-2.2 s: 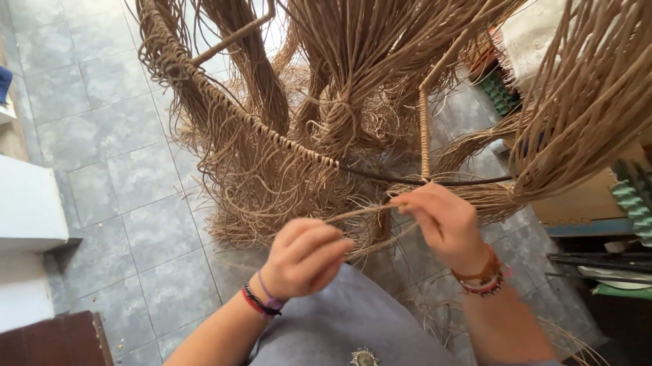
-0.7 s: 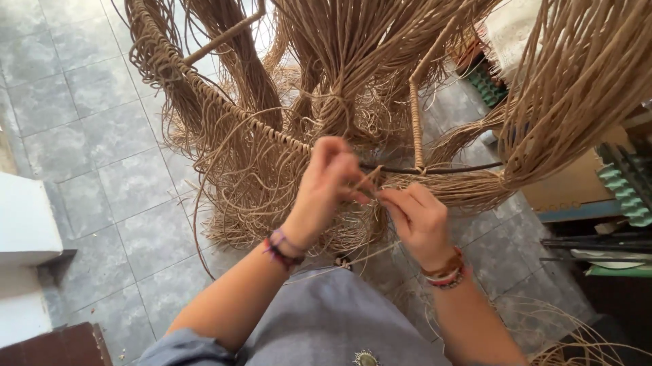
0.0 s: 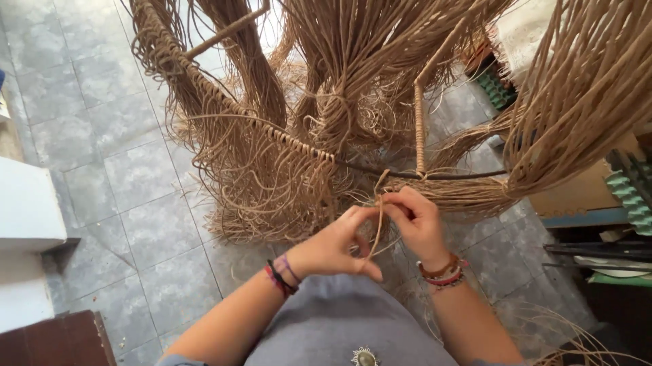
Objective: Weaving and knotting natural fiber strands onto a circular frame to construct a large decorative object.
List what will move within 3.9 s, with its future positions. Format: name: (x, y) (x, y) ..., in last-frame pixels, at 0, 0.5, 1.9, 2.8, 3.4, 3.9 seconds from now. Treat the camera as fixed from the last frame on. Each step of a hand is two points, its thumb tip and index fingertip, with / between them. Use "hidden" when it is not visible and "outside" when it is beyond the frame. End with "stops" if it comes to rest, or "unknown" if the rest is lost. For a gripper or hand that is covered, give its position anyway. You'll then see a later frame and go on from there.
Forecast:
tan fiber strand: (379, 219) (391, 221) (374, 193) (342, 193) (348, 192) (354, 176)
left hand: (380, 276)/(384, 213) (364, 224)/(373, 186) (284, 177)/(289, 152) (275, 189)/(272, 158) (348, 217)/(360, 187) (297, 98)/(308, 140)
right hand: (383, 203)/(381, 200) (382, 202)/(378, 201) (383, 203)/(378, 199) (351, 202)/(344, 201) (353, 195)/(343, 197) (365, 194)/(358, 189)

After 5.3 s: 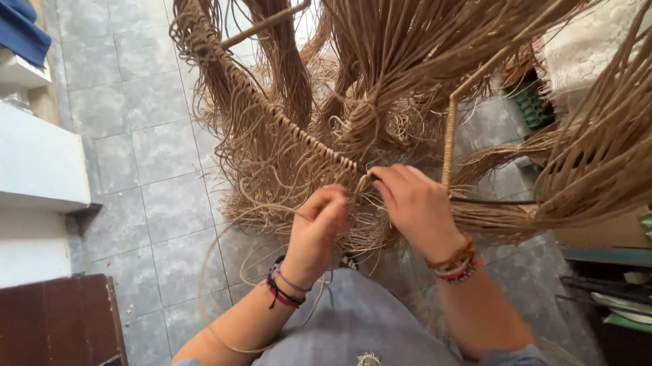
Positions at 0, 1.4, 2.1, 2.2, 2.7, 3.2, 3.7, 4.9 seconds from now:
left hand: (342, 199)/(344, 206) (319, 235)/(347, 216) outside outside outside outside outside outside
right hand: (371, 182)/(373, 176) (377, 194)/(370, 164) outside outside outside outside outside outside

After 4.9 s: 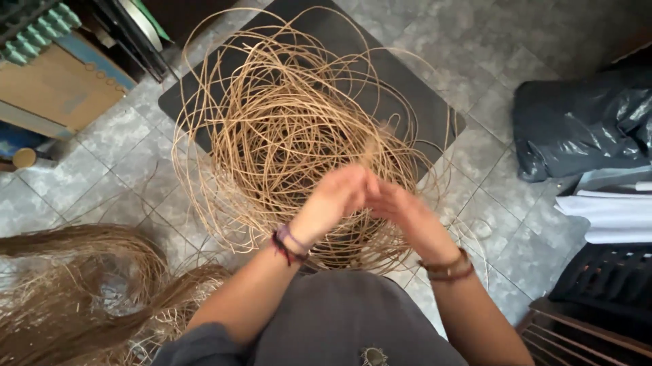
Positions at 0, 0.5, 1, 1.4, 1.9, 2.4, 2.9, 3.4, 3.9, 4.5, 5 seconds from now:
tan fiber strand: (369, 163) (433, 123) (423, 138) (369, 147) (351, 162) (382, 187) (356, 169) (353, 150) (358, 170) (363, 205) (370, 250)
left hand: (365, 165)/(377, 185) (315, 195)/(317, 205) (285, 164)/(299, 166) (367, 153)/(382, 155) (349, 160)/(371, 158) (372, 200)/(378, 202) (296, 138)/(318, 134) (277, 128)/(294, 127) (316, 139)/(342, 144) (315, 163)/(330, 173) (326, 222)/(345, 224)
right hand: (393, 187)/(367, 181) (443, 141)/(432, 160) (434, 163)/(421, 186) (364, 220)/(353, 215) (367, 238)/(376, 248) (405, 164)/(387, 156) (429, 201)/(431, 202) (418, 180)/(417, 178) (383, 188)/(381, 182) (401, 228)/(415, 241) (377, 253)/(374, 258)

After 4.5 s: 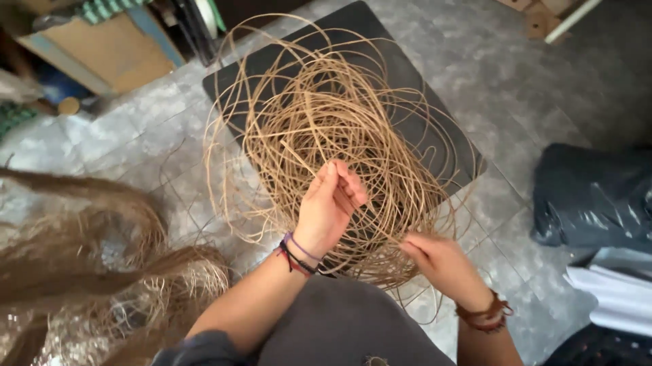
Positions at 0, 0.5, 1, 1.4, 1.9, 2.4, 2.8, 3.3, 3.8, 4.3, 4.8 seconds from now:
tan fiber strand: (369, 216) (366, 261) (371, 316) (306, 347) outside outside outside outside outside outside outside
left hand: (333, 164)/(345, 176) (330, 221)/(347, 228) (369, 327)/(367, 298) outside outside outside outside outside outside outside outside
right hand: (401, 248)/(412, 265) (372, 267)/(368, 272) (380, 310)/(382, 305) (363, 330)/(359, 320) outside outside outside outside outside outside outside

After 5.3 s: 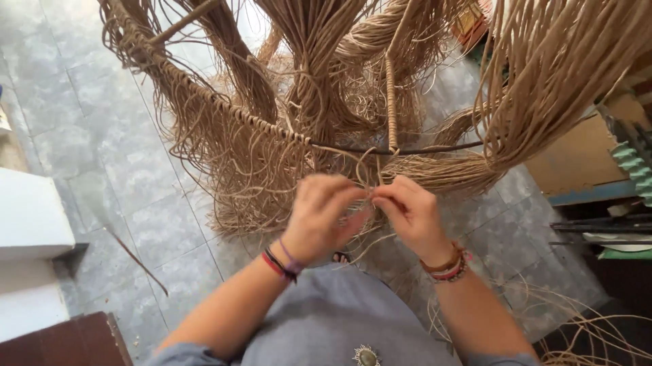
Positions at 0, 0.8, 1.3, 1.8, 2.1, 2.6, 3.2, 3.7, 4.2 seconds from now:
tan fiber strand: (367, 183) (355, 183) (353, 188) (344, 195) (342, 192) (335, 191) (331, 189) (327, 169) (320, 174)
left hand: (366, 209)/(364, 194) (367, 210)/(361, 222) (351, 255)/(347, 252) (335, 240)/(329, 244) (328, 243)/(325, 239) (306, 234)/(298, 235) (296, 239)/(294, 236) (291, 164)/(321, 171) (251, 82)/(269, 124)
right hand: (373, 196)/(369, 195) (365, 191)/(364, 183) (361, 192)/(358, 185) (356, 192)/(346, 185) (352, 196)/(342, 187) (347, 193)/(336, 183) (342, 190)/(332, 185) (340, 187)/(336, 177) (348, 193)/(336, 189)

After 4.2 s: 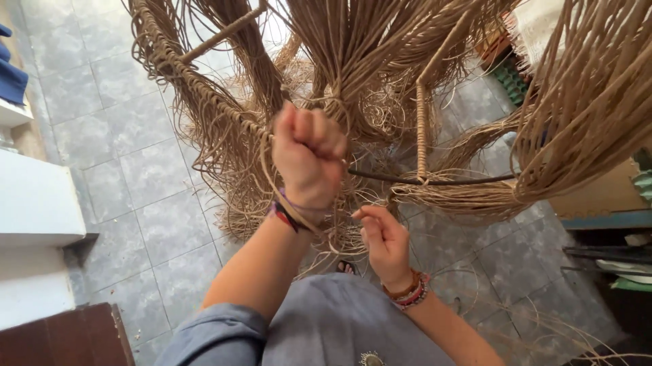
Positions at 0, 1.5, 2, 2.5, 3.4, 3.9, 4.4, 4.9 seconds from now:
left hand: (283, 104)/(297, 147) (313, 214)/(314, 244) (311, 230)/(335, 211) (391, 345)/(393, 359) outside outside outside outside
right hand: (369, 217)/(357, 211) (354, 176)/(366, 175) (346, 175)/(363, 176) outside/(391, 343) outside outside outside outside

